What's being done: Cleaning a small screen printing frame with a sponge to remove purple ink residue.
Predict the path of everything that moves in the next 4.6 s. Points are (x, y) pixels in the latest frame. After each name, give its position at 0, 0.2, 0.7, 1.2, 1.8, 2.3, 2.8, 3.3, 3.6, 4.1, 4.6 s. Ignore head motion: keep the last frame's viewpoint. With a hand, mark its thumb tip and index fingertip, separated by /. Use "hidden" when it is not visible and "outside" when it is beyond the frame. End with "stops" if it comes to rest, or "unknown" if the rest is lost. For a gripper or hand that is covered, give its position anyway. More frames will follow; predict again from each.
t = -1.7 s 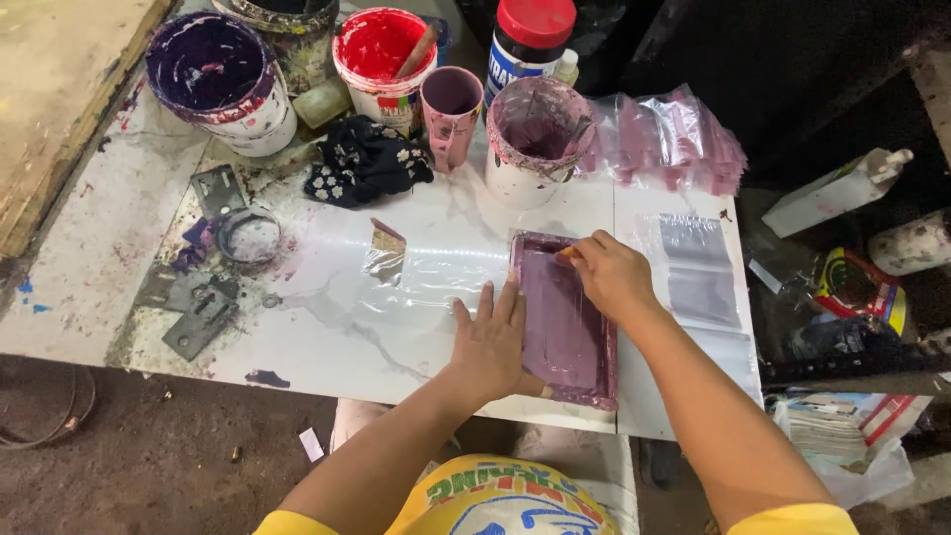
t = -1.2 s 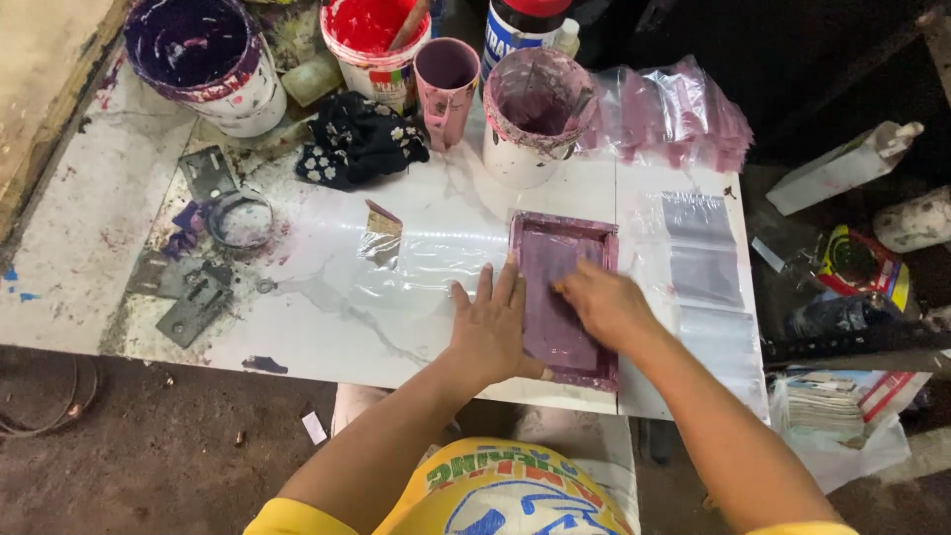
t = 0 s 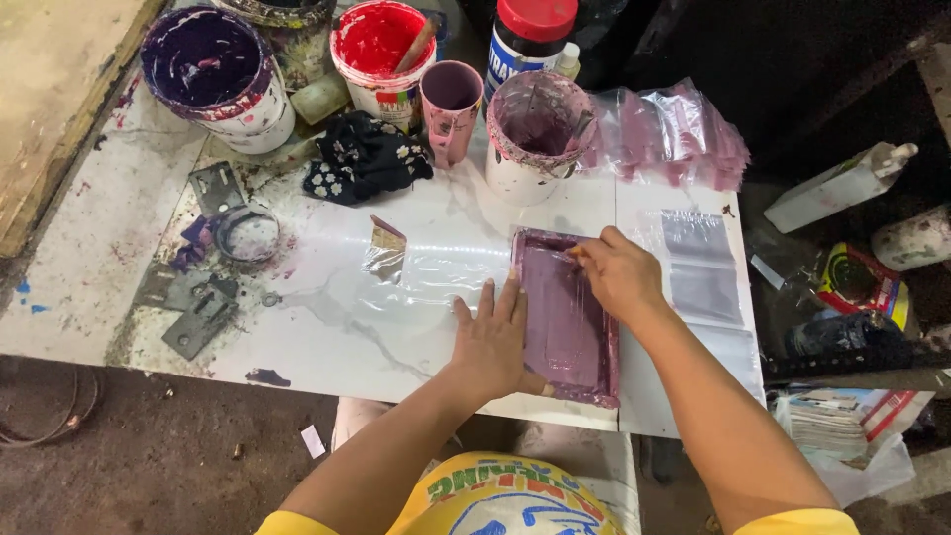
small yellow squeegee sponge: (576, 253) (580, 258) (561, 358) (588, 268) (568, 279) (566, 261) (570, 350) (570, 266) (573, 263) (568, 255) (564, 367)
right hand: (582, 260)/(583, 256) (587, 264)/(586, 264) (560, 359)/(560, 362) (588, 270)/(589, 266) (571, 286)/(571, 280) (568, 264)/(566, 266) (574, 347)/(573, 343) (573, 271)/(574, 270) (574, 266)/(574, 263) (574, 262)/(573, 262) (575, 372)/(570, 373)

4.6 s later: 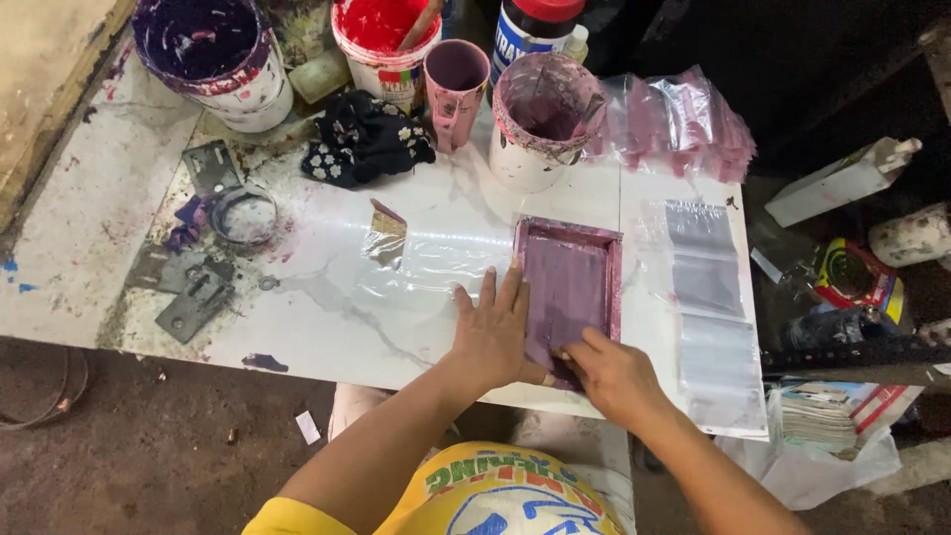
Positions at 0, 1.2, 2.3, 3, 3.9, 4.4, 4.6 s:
small yellow squeegee sponge: (563, 355) (563, 252) (570, 267) (569, 247) (584, 294) (567, 253) (560, 323)
right hand: (574, 360)/(569, 361) (565, 255)/(564, 253) (575, 269)/(573, 267) (576, 252)/(571, 251) (582, 300)/(582, 294) (569, 260)/(567, 262) (565, 323)/(564, 327)

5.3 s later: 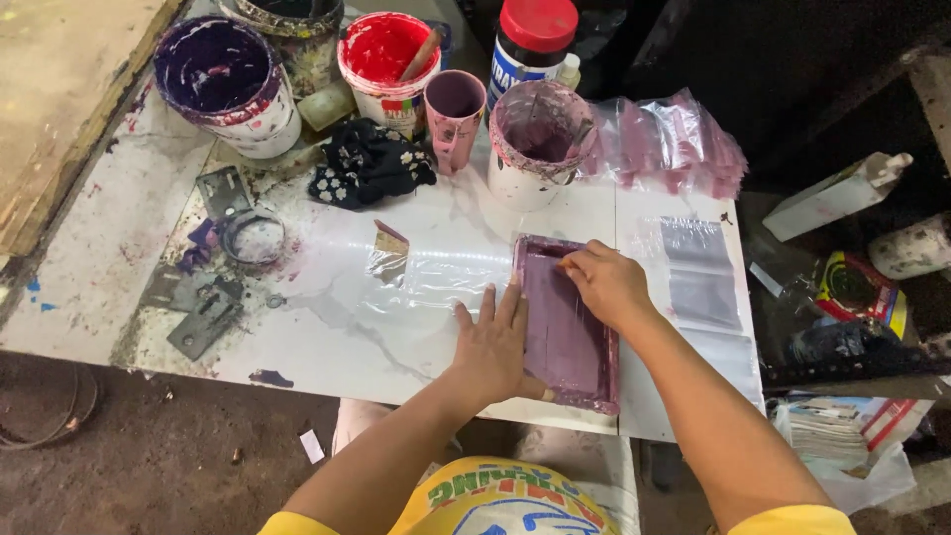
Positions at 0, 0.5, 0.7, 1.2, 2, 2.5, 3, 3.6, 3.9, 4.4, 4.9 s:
small yellow squeegee sponge: (566, 266) (562, 377) (580, 298) (575, 346) (572, 264) (564, 375) (559, 267) (575, 341) (571, 271) (569, 370) (564, 259)
right hand: (568, 272)/(566, 268) (571, 381)/(566, 378) (585, 303)/(580, 294) (578, 349)/(577, 348) (574, 271)/(570, 267) (569, 380)/(566, 378) (559, 270)/(558, 270) (583, 339)/(578, 334) (575, 271)/(574, 269) (572, 374)/(570, 374) (565, 266)/(563, 263)

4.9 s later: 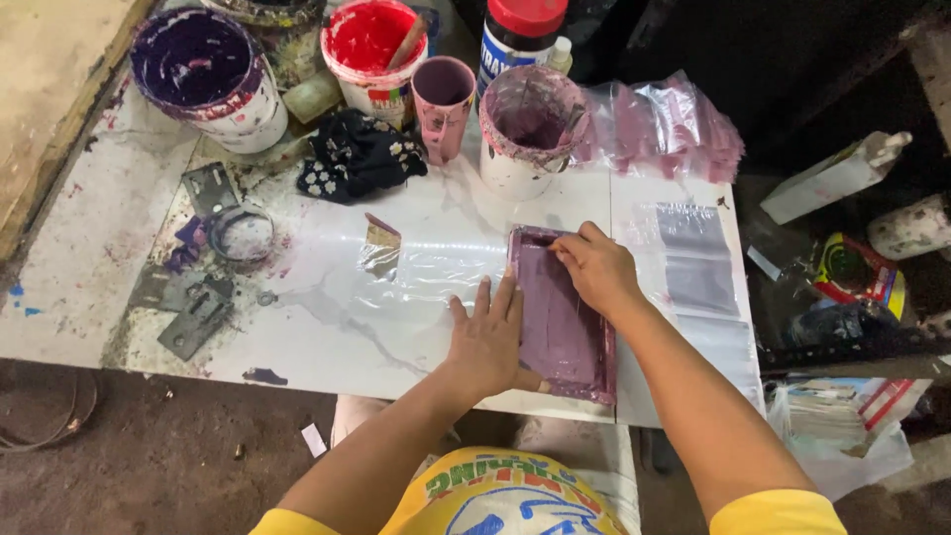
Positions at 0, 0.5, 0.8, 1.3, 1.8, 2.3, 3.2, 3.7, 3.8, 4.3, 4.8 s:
small yellow squeegee sponge: (557, 248) (566, 339) (573, 256) (566, 371) (557, 258) (568, 331) (567, 343) (562, 301) (560, 346) (567, 369) (564, 381)
left hand: (550, 388)/(517, 294) (550, 388)/(518, 295) (550, 388)/(517, 294) (547, 386)/(519, 294) (550, 388)/(518, 295) (550, 388)/(519, 296) (552, 388)/(519, 295) (549, 388)/(518, 295) (549, 387)/(518, 295) (549, 391)/(518, 296) (537, 350)/(517, 291)
right hand: (558, 254)/(556, 251) (569, 335)/(566, 335) (576, 259)/(574, 257) (572, 377)/(569, 373) (558, 266)/(557, 263) (568, 332)/(563, 328) (576, 340)/(563, 343) (564, 301)/(563, 299) (569, 348)/(562, 346) (562, 366)/(565, 369) (558, 402)/(563, 365)

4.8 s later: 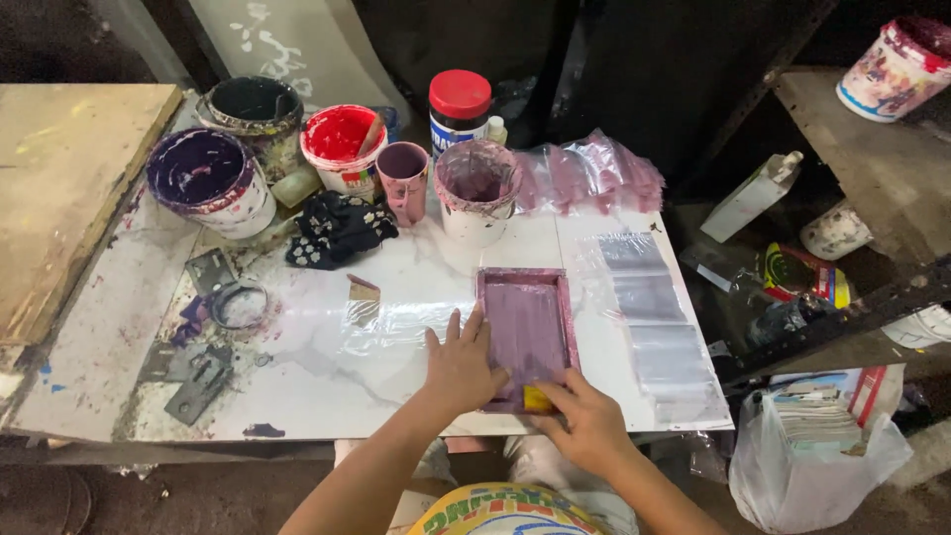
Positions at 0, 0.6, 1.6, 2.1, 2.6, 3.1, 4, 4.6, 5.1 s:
left hand: (508, 369)/(486, 321) (451, 368)/(411, 318) (436, 361)/(396, 331) (437, 361)/(398, 332) (450, 368)/(428, 338) (482, 330)/(473, 326) (449, 336)/(443, 312) stops
right hand: (534, 417)/(535, 382) (595, 377)/(596, 355) (603, 374)/(600, 379) (594, 376)/(596, 370) (593, 373)/(593, 362) (579, 376)/(587, 363) (571, 385)/(585, 367) stops

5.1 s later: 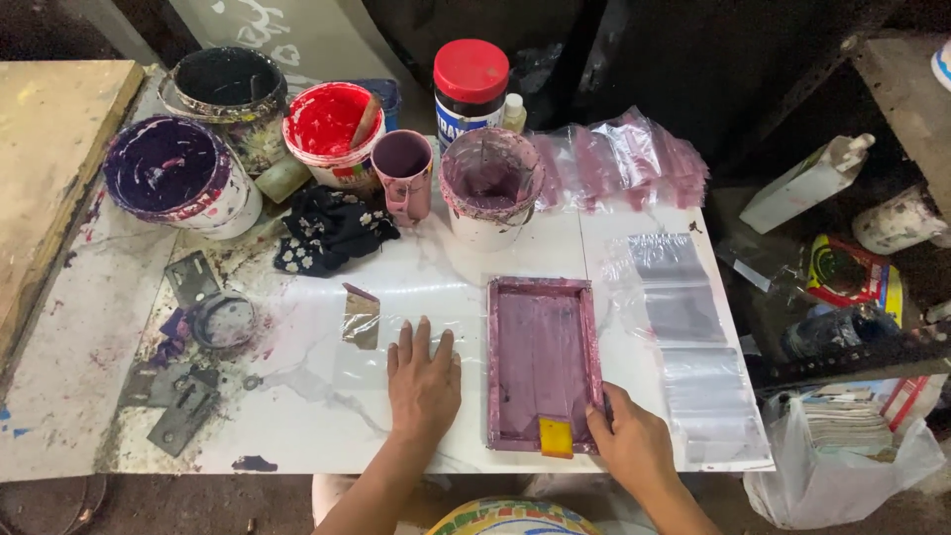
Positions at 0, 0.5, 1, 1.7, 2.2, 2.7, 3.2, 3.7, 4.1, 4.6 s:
small purple-stained screen printing frame: (542, 363) (547, 360) (636, 327) (483, 359) (464, 359) (465, 357) (469, 363) (479, 367) stops
left hand: (451, 356)/(448, 333) (450, 357)/(447, 333) (450, 358)/(445, 331) (437, 390)/(427, 377) (416, 379)/(409, 376) (416, 375)/(409, 366) (419, 379)/(412, 370) (430, 380)/(423, 372) stops
right hand: (590, 411)/(604, 387) (600, 407)/(604, 387) (673, 396)/(680, 378) (535, 407)/(545, 377) (593, 380)/(595, 356) (566, 391)/(565, 370) stops

